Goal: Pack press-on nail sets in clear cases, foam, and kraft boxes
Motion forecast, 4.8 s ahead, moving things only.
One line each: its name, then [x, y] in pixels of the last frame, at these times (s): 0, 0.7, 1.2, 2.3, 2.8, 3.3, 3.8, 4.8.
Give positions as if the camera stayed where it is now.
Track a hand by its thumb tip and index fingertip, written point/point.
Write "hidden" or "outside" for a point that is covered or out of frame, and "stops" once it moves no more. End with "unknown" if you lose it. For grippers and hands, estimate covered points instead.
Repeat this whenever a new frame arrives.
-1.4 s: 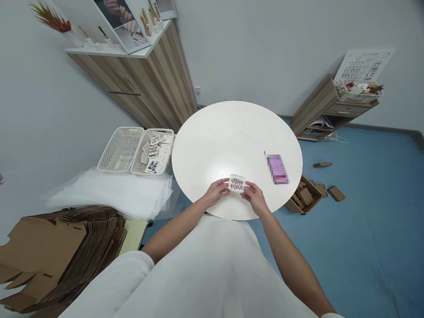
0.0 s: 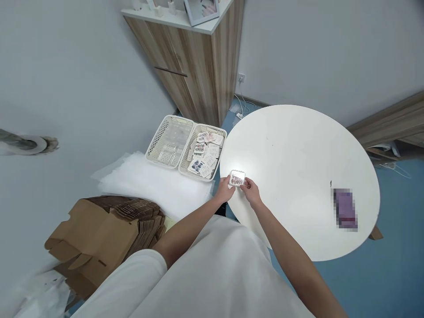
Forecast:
clear case of press-on nails: [237, 178] [234, 175] [234, 170] stops
white foam sheet: [159, 187] [159, 187] [159, 187] [159, 187] [159, 187] [159, 187] [152, 185] [173, 189]
left hand: [234, 188]/[230, 176] [231, 186]/[228, 177] [231, 182]/[226, 172] [199, 230]/[195, 219] [182, 216]/[177, 203] [176, 199]/[175, 192] [167, 194]/[172, 195] [175, 211]/[171, 203]
right hand: [241, 187]/[243, 178] [239, 185]/[242, 180] [239, 181]/[243, 176] [220, 213]/[219, 208] [186, 211]/[188, 199] [179, 194]/[180, 181] [175, 210]/[166, 200] [193, 198]/[180, 184]

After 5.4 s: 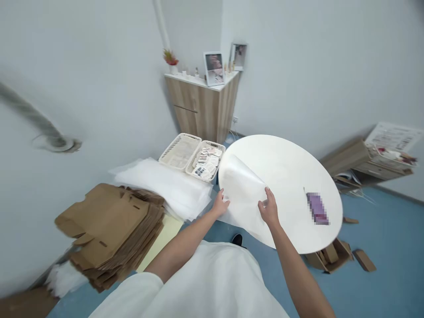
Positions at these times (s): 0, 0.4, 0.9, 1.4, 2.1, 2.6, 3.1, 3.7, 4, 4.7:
clear case of press-on nails: [231, 174] [231, 174] [231, 174] [231, 174] [231, 174] [236, 180] [265, 208] [262, 212] stops
white foam sheet: [244, 190] [267, 195] [266, 195] [267, 196] [267, 196] [267, 196] [267, 196] [267, 196] [267, 196] [265, 206]
left hand: [230, 202]/[223, 190] [251, 208]/[251, 198] [254, 210]/[252, 198] [257, 213]/[256, 201] [227, 178]/[222, 173] [233, 183]/[232, 178] [259, 211]/[262, 205] [256, 227]/[258, 216] [255, 224]/[257, 220] [250, 220]/[252, 223]
right hand: [261, 202]/[265, 188] [283, 218]/[283, 207] [276, 220]/[275, 209] [280, 213]/[277, 205] [241, 184]/[242, 178] [242, 188]/[242, 180] [277, 219]/[273, 209] [273, 234]/[271, 224] [274, 229]/[271, 228] [275, 241]/[270, 233]

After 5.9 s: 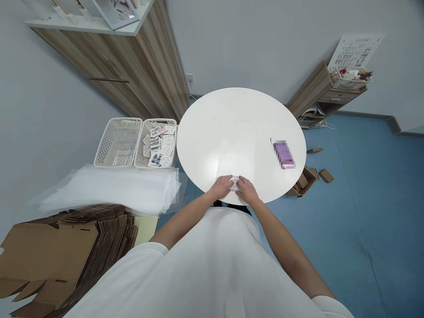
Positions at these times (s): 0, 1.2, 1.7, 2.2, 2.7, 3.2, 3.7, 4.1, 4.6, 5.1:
white foam sheet: [235, 169] [234, 173] [237, 175] [234, 178] [234, 172] [234, 171] [235, 173] [232, 174] [234, 175] [230, 171]
left hand: [229, 191]/[233, 186] [224, 175]/[223, 176] [220, 179]/[226, 170] [230, 188]/[233, 180] [227, 171]/[227, 168] [219, 169]/[222, 160] unknown
right hand: [238, 192]/[236, 185] [244, 177]/[241, 175] [252, 180]/[250, 176] [239, 189]/[238, 182] [243, 170]/[243, 168] [252, 171]/[256, 166] [243, 172]/[246, 169] [242, 176]/[251, 171] [249, 177]/[249, 178] [241, 176]/[239, 172]

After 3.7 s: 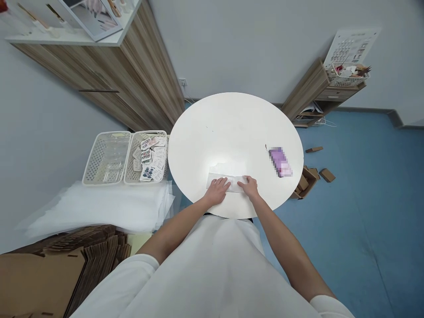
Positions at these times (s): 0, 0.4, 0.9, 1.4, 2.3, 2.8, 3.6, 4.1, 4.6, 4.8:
white foam sheet: [231, 182] [228, 184] [230, 185] [225, 181] [220, 183] [227, 182] [227, 184] [227, 190] [227, 184] [228, 183]
right hand: [239, 183]/[242, 178] [237, 188]/[247, 180] [244, 188]/[245, 189] [236, 188]/[234, 183] [228, 196]/[227, 185] [230, 193]/[228, 185] [231, 200]/[225, 184] [232, 202]/[227, 196] [232, 184]/[233, 179] [235, 188]/[235, 181]

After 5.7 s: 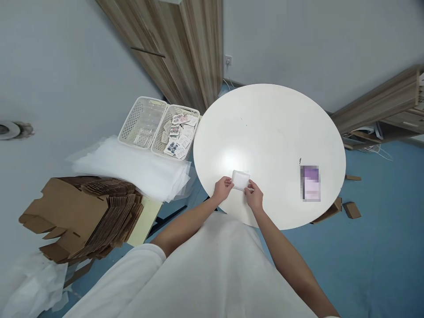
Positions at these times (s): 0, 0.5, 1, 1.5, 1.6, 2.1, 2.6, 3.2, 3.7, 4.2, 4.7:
white foam sheet: [240, 180] [209, 146] stops
kraft cardboard box blank: [68, 215] [68, 215] [68, 215] [68, 215] [68, 215] [68, 215] [68, 215] [67, 213] [53, 215] [75, 211] [166, 179]
left hand: [233, 185]/[232, 181] [201, 156]/[201, 149] [200, 154]/[200, 145] [201, 164]/[200, 156] [201, 169]/[202, 163] [165, 202]/[167, 195] [98, 226]/[94, 223] [87, 229]/[96, 224] [51, 241]/[63, 232] [90, 237]/[101, 230] [138, 204]/[121, 195]
right hand: [247, 189]/[249, 181] [216, 156]/[217, 152] [214, 152]/[215, 148] [219, 164]/[221, 159] [219, 170]/[220, 165] [186, 192]/[187, 187] [113, 199]/[107, 192] [91, 197]/[92, 194] [99, 221]/[102, 209] [99, 196]/[111, 194] [202, 184]/[202, 180]

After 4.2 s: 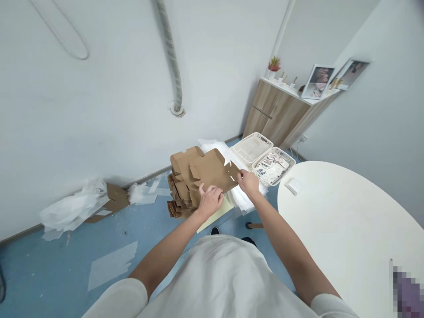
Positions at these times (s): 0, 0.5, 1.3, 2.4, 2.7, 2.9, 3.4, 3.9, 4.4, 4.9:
kraft cardboard box blank: [214, 173] [289, 191] [338, 242] [331, 236] [332, 237] [330, 237] [323, 234] [324, 235] stops
left hand: [221, 195]/[224, 195] [259, 195]/[246, 182] [309, 226]/[309, 222] [308, 246]/[329, 229] [309, 245]/[328, 232] [311, 248]/[329, 233] [295, 226]/[294, 216] [304, 229]/[304, 222] [316, 238]/[310, 227] [306, 231]/[305, 227]
right hand: [240, 174]/[239, 177] [331, 211]/[318, 209] [371, 288]/[357, 283] [353, 258]/[344, 246] [341, 260]/[350, 248] [327, 266]/[340, 245] [325, 263]/[335, 242] [322, 262]/[334, 242] [319, 264]/[333, 242] [318, 266]/[332, 242]

